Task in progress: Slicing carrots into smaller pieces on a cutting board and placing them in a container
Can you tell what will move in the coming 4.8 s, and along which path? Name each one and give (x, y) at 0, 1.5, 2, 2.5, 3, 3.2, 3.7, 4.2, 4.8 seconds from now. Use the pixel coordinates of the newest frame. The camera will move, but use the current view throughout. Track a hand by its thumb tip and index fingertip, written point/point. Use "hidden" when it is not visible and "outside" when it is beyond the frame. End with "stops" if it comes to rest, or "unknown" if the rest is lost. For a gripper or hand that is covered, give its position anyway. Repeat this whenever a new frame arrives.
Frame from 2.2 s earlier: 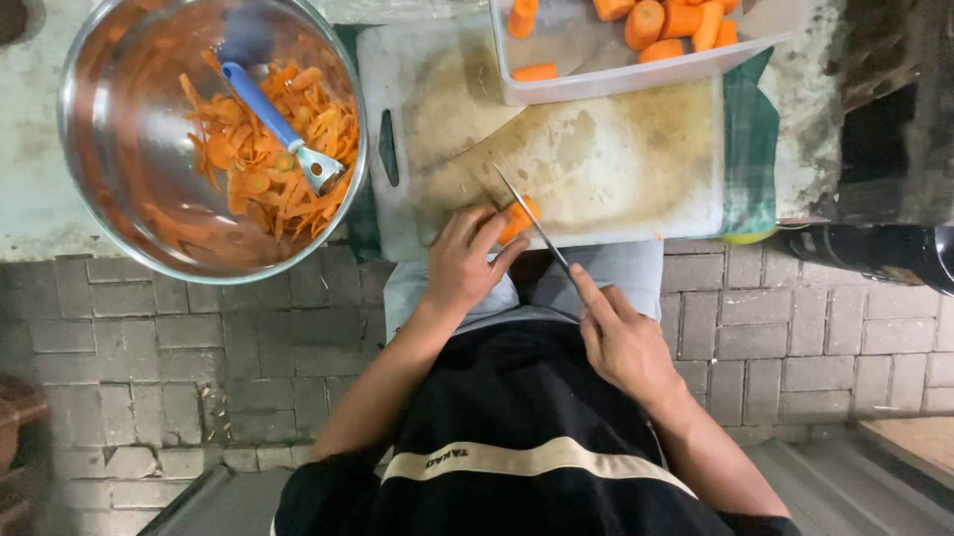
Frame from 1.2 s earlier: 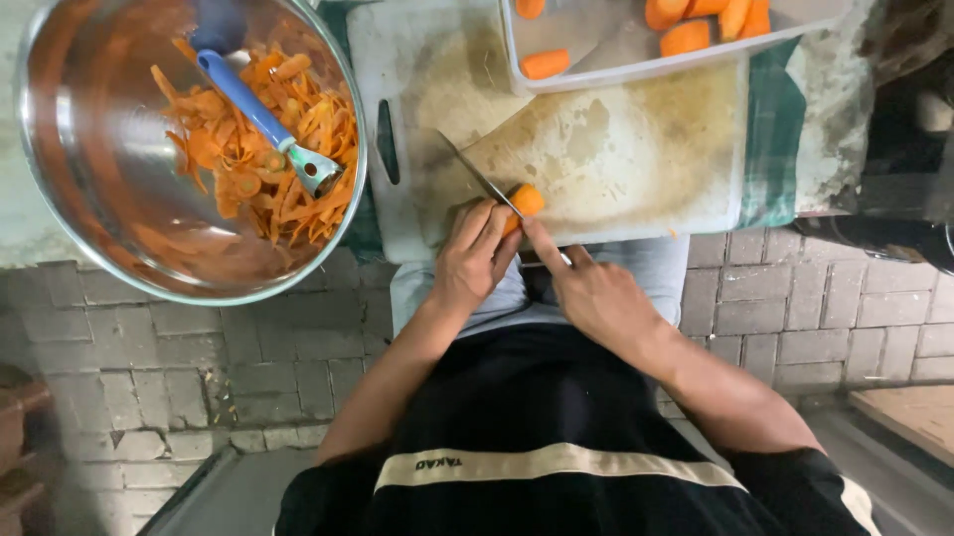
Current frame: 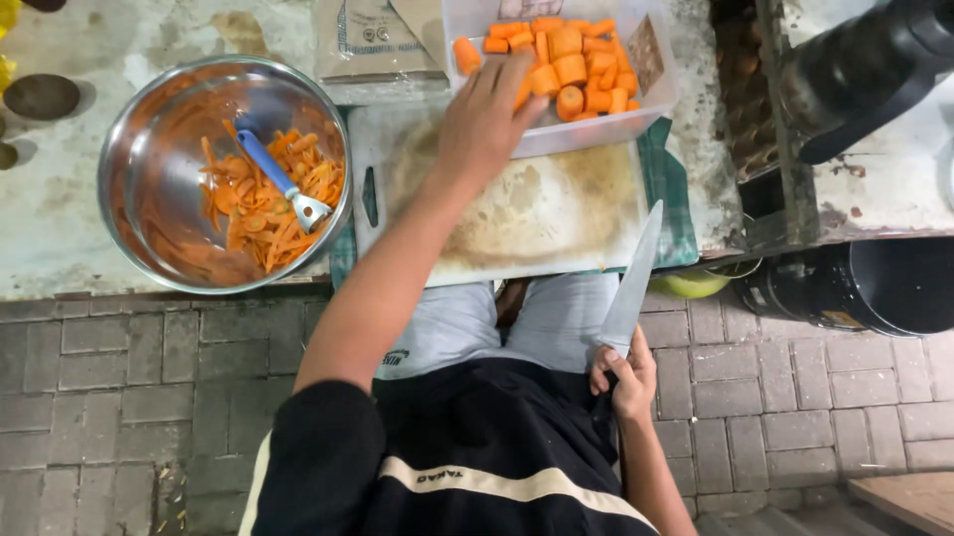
kitchen knife: (629, 298) (498, 244) (490, 251) (486, 259) (471, 238) (470, 215) (491, 226) (487, 237) (483, 231)
carrot piece: (522, 94) (470, 228) (476, 222) (477, 219) (474, 224) (475, 221) (468, 228) (474, 229) (473, 219)
left hand: (545, 95)/(531, 62) (464, 241)/(456, 220) (483, 234)/(479, 226) (481, 235)/(474, 227) (478, 243)/(474, 227) (480, 238)/(479, 225) (475, 242)/(483, 223) (480, 243)/(473, 233) (482, 231)/(475, 228)
right hand: (610, 350)/(620, 316) (533, 315)/(522, 273) (540, 321)/(520, 279) (544, 334)/(521, 288) (523, 304)/(500, 261) (524, 274)/(498, 243) (540, 277)/(505, 245) (545, 305)/(517, 263) (547, 288)/(515, 253)

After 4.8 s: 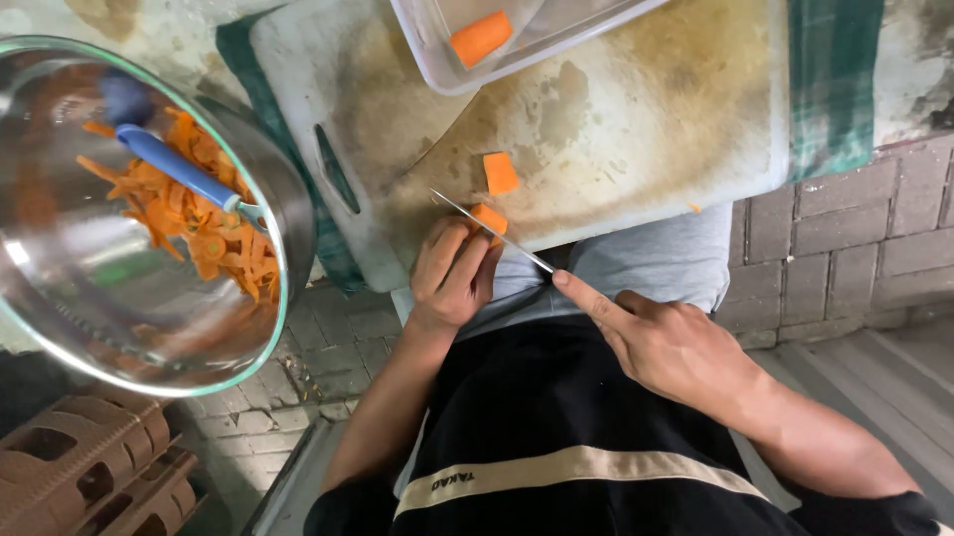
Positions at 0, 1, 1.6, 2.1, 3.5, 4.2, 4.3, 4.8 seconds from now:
kitchen knife: (504, 240) (496, 220) (498, 246) (498, 235) (492, 245) (479, 228) (472, 214) (493, 200)
carrot piece: (486, 222) (484, 234) (486, 242) (480, 224) (487, 237) (480, 213) (481, 207) (483, 224)
left hand: (502, 241)/(491, 236) (497, 250)/(490, 236) (499, 256)/(493, 249) (491, 243)/(487, 234) (493, 254)/(489, 251) (484, 240)/(486, 234) (485, 234)/(484, 229) (485, 260)/(485, 247)
right hand: (607, 319)/(556, 271) (552, 264)/(519, 216) (598, 323)/(550, 275) (603, 313)/(549, 264) (595, 321)/(549, 277) (586, 305)/(528, 263) (571, 284)/(518, 244) (563, 286)/(526, 229)

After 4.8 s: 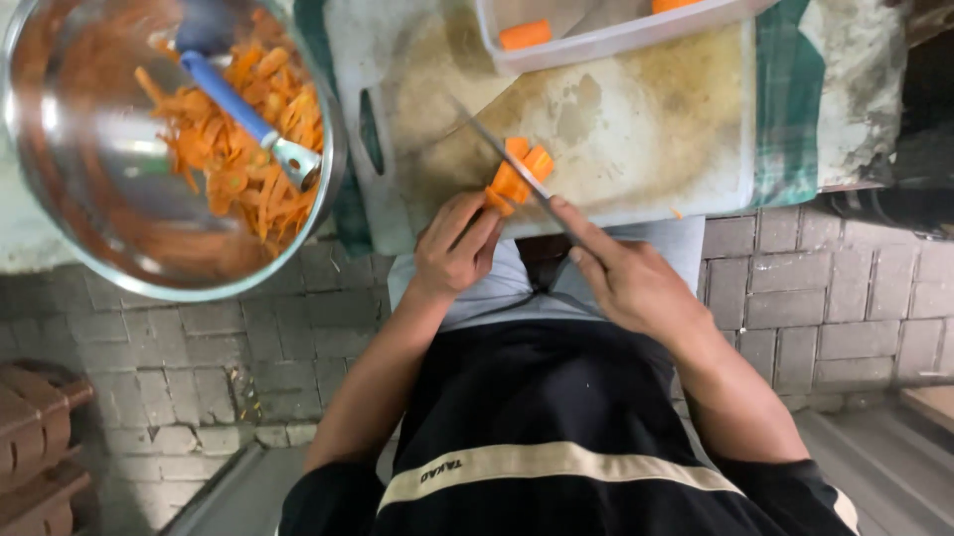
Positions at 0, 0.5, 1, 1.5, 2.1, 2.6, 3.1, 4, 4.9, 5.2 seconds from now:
kitchen knife: (519, 167) (514, 222) (517, 224) (499, 206) (531, 212) (515, 226) (501, 211) (503, 214) (489, 203) (479, 194)
left hand: (502, 220)/(504, 210) (504, 217)/(504, 215) (494, 215)/(499, 212) (497, 211)/(503, 208) (504, 225)/(501, 218) (495, 214)/(498, 215) (492, 206)/(497, 207) (496, 220)/(496, 218) (486, 210)/(493, 213) (488, 206)/(495, 209)
right hand: (568, 256)/(543, 199) (596, 307)/(561, 255) (601, 307)/(560, 256) (569, 278)/(528, 229) (595, 303)/(566, 244) (606, 310)/(562, 259) (588, 292)/(542, 246) (584, 297)/(548, 245) (584, 273)/(536, 228) (567, 263)/(520, 218)

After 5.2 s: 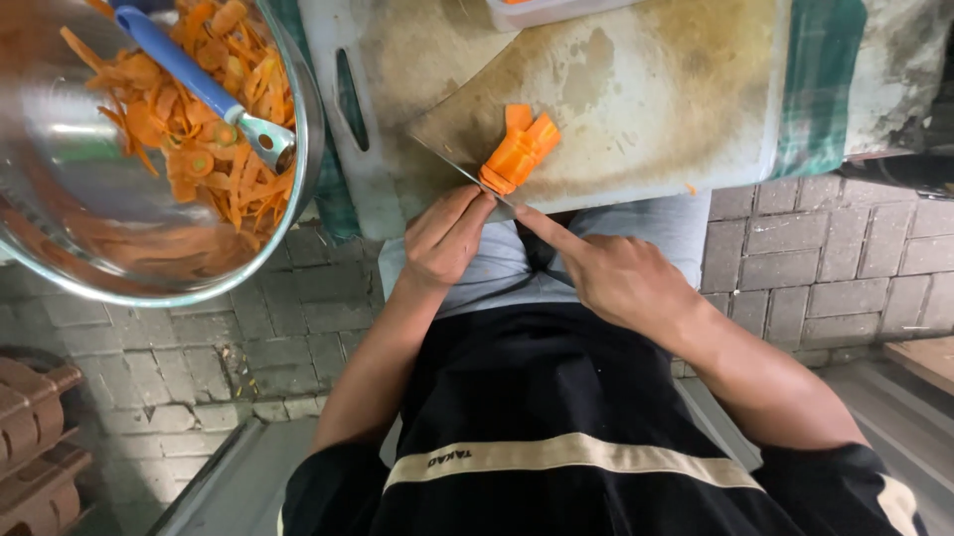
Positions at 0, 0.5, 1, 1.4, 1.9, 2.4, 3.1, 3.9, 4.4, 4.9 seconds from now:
kitchen knife: (477, 182) (535, 155) (623, 212) (638, 204) (719, 216) (703, 200) (603, 157) (542, 197) (527, 176) (524, 172)
carrot piece: (514, 155) (511, 147) (521, 121) (552, 71) (643, 36) (576, 58) (600, 53) stops
thin carrot slice strips: hidden hidden hidden hidden hidden hidden (515, 188) (521, 167) (516, 155) (518, 169)
left hand: (489, 198)/(496, 200) (498, 217)/(492, 206) (558, 176)/(476, 118) (555, 119)/(535, 73) (660, 93)/(664, 20) (667, 146)/(691, 135) (514, 216)/(521, 197) (525, 193)/(528, 180) (521, 186)/(526, 176) (525, 199)/(525, 184)
right hand: (575, 256)/(523, 208) (582, 250)/(568, 177) (637, 291)/(653, 235) (638, 291)/(665, 237) (683, 300)/(748, 247) (675, 289)/(724, 239) (649, 253)/(630, 191) (606, 295)/(574, 237) (590, 276)/(559, 220) (581, 265)/(559, 201)

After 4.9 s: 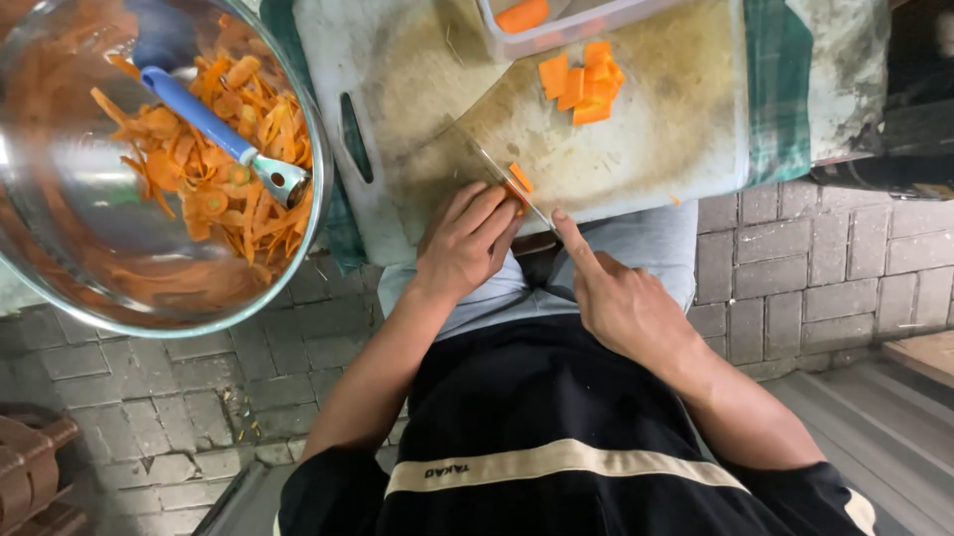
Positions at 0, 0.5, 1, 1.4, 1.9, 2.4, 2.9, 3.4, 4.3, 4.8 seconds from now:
kitchen knife: (522, 194) (515, 195) (505, 177) (526, 207) (511, 199) (514, 174) (521, 208) (508, 190) (559, 180) (565, 215)
thin carrot slice strips: (516, 191) (518, 183) (515, 180) (520, 195) (517, 189) (511, 194) (517, 194) (511, 192) (518, 187) (532, 171)
left hand: (524, 218)/(523, 204) (521, 210)/(519, 204) (527, 212)/(521, 205) (525, 214)/(521, 207) (521, 206)/(515, 202) (522, 213)/(515, 204) (513, 206)/(510, 208) (515, 204)/(513, 204) (536, 206)/(509, 176) (533, 166)/(523, 170)
right hand: (581, 277)/(556, 218) (595, 289)/(557, 230) (577, 269)/(543, 214) (598, 294)/(560, 237) (595, 289)/(553, 235) (589, 273)/(558, 215) (606, 285)/(561, 232) (587, 256)/(549, 204) (637, 257)/(609, 216) (634, 262)/(609, 237)

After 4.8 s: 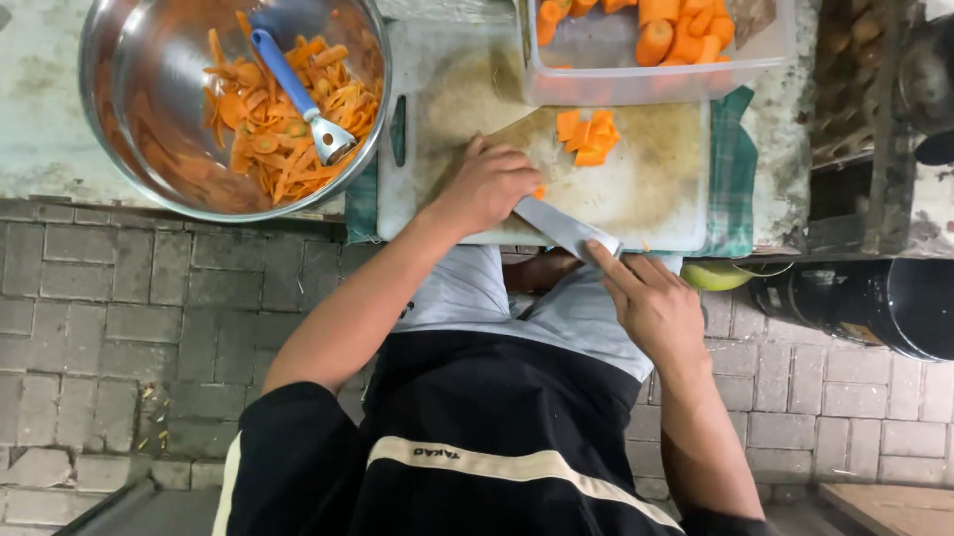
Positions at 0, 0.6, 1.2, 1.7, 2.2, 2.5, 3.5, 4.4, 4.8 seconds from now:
kitchen knife: (558, 225) (584, 251) (556, 227) (549, 204) (547, 196) (541, 196) (522, 168) (517, 154) (508, 139)
thin carrot slice strips: (537, 191) (530, 192) (523, 188) (532, 189) (533, 185) (531, 180) (534, 159) (530, 177) (528, 178)
left hand: (539, 185)/(529, 190) (534, 205)/(533, 183) (525, 201)/(525, 192) (530, 194)/(530, 192) (531, 191)/(533, 193) (534, 187)/(535, 189) (533, 172)/(534, 175) (532, 186)/(533, 188) (530, 189)/(531, 190)
right hand: (606, 278)/(590, 248) (609, 335)/(610, 290) (597, 322)/(585, 276) (591, 291)/(575, 243) (589, 279)/(572, 229) (581, 276)/(564, 227) (573, 247)/(551, 197) (557, 232)/(542, 184) (548, 216)/(535, 166)

